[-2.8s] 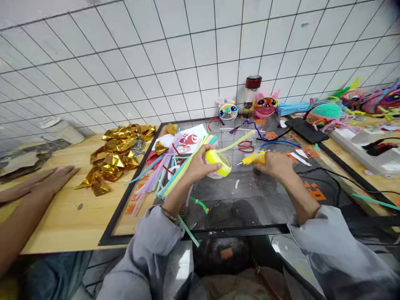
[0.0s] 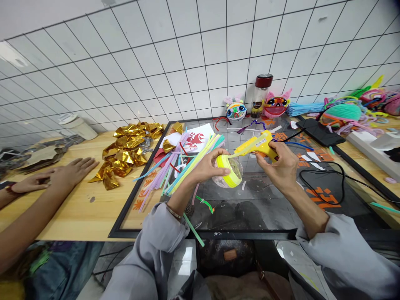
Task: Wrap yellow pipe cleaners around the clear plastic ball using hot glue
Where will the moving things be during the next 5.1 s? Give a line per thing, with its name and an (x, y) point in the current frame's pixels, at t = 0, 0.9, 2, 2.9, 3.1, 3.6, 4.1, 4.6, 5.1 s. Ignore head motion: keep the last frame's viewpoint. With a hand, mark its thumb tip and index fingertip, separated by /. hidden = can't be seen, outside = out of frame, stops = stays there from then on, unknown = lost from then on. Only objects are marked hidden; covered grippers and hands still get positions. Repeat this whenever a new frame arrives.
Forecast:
left hand: (233, 173)/(229, 157) (233, 173)/(229, 157) (232, 177)/(231, 159) (231, 174)/(229, 159) (231, 175)/(229, 159) (231, 180)/(231, 161) stops

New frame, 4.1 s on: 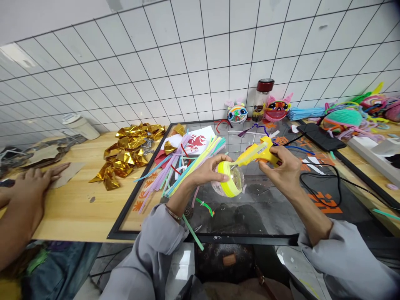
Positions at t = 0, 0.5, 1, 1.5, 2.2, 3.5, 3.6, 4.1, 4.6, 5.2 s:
clear plastic ball with yellow wrapping: (229, 179) (228, 179) (229, 181) (228, 179) (228, 181) (228, 181) (228, 181) (222, 175) stops
yellow hot glue gun: (259, 152) (260, 152) (260, 153) (259, 153) (259, 153) (259, 152) (259, 152) (259, 167) (265, 171) (265, 171)
yellow pipe cleaner: (250, 156) (249, 156) (252, 158) (249, 157) (251, 158) (250, 158) (250, 158) (241, 150) (245, 153) (250, 161)
right hand: (262, 160)/(266, 155) (262, 159)/(266, 155) (261, 159)/(265, 157) (259, 161)/(263, 157) (261, 160)/(265, 157) (261, 160)/(265, 156) (260, 160)/(263, 156) (264, 170)/(264, 167) (249, 162)/(248, 143) (240, 165)/(237, 167)

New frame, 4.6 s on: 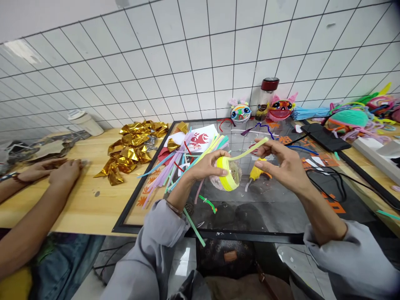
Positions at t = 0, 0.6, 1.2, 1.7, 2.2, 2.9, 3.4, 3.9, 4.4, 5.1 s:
yellow pipe cleaner: (249, 151) (254, 158) (253, 166) (251, 170) (249, 171) (247, 173) (247, 174) (247, 171) (248, 170) (249, 168)
left hand: (230, 176)/(230, 161) (229, 174)/(229, 159) (228, 174)/(228, 159) (228, 174)/(228, 159) (228, 174)/(228, 159) (228, 173)/(228, 159) (228, 171)/(228, 158) (228, 169)/(227, 158) (229, 167)/(226, 154) (230, 163)/(230, 154)
right hand: (253, 160)/(252, 141) (244, 162)/(241, 165) (241, 170)/(237, 171) (238, 173)/(233, 175) (238, 175)/(232, 177) (236, 176)/(230, 178) (235, 176)/(229, 176) (236, 173)/(230, 173) (236, 171)/(232, 172) (236, 169)/(232, 168)

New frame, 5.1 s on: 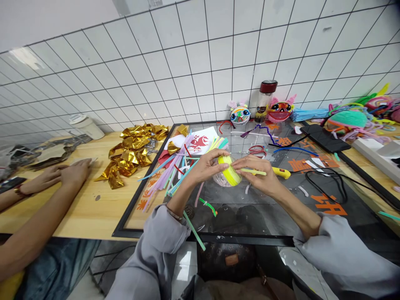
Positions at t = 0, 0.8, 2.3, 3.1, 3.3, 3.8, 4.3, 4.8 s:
yellow pipe cleaner: (249, 171) (246, 176) (248, 171) (248, 172) (247, 172) (244, 179) (244, 181) (243, 184)
left hand: (230, 165)/(230, 156) (234, 181)/(231, 159) (234, 178)/(230, 160) (233, 165)/(229, 161) stops
right hand: (236, 171)/(232, 171) (235, 172)/(232, 172) (238, 172)/(233, 174) (237, 173)/(232, 175) (236, 173)/(232, 175) (234, 175)/(230, 171) (239, 166)/(232, 154) (234, 166)/(227, 156)

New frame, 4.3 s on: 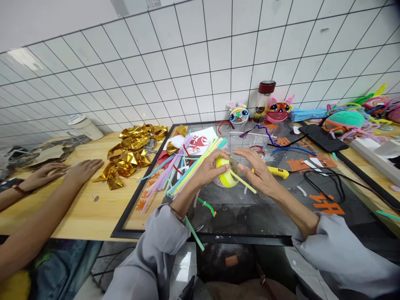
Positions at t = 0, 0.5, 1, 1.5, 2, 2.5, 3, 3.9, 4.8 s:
right hand: (238, 166)/(231, 155) (233, 166)/(226, 157) (232, 167)/(225, 157) (228, 162)/(226, 158) (226, 161)/(228, 158) (226, 161)/(227, 158) (236, 159)/(230, 157) (235, 161)/(227, 161) (236, 163)/(227, 164)

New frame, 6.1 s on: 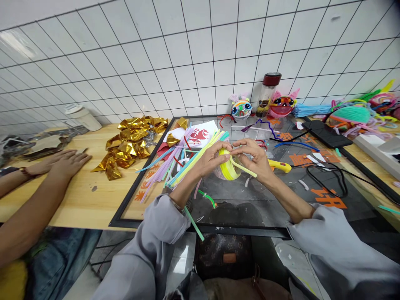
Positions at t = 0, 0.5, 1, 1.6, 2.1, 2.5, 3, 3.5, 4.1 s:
clear plastic ball with yellow wrapping: (227, 165) (227, 166) (227, 166) (228, 166) (228, 165) (230, 166) (233, 166) (234, 167) (232, 173)
yellow pipe cleaner: (243, 168) (243, 173) (239, 178) (241, 171) (244, 170) (247, 170) (250, 173) stops
left hand: (230, 156)/(231, 152) (231, 158)/(230, 153) (232, 160)/(229, 155) (232, 161)/(230, 154) (233, 168)/(231, 154) (236, 166)/(233, 154) (238, 171)/(235, 156) (238, 173)/(236, 157) (235, 187)/(236, 160)
right hand: (238, 155)/(228, 156) (241, 149)/(234, 146) (238, 145)/(229, 152) (235, 150)/(226, 153) (239, 147)/(227, 150) (232, 157)/(229, 151) (233, 157)/(232, 153) (233, 159)/(233, 155) (235, 157)/(233, 158)

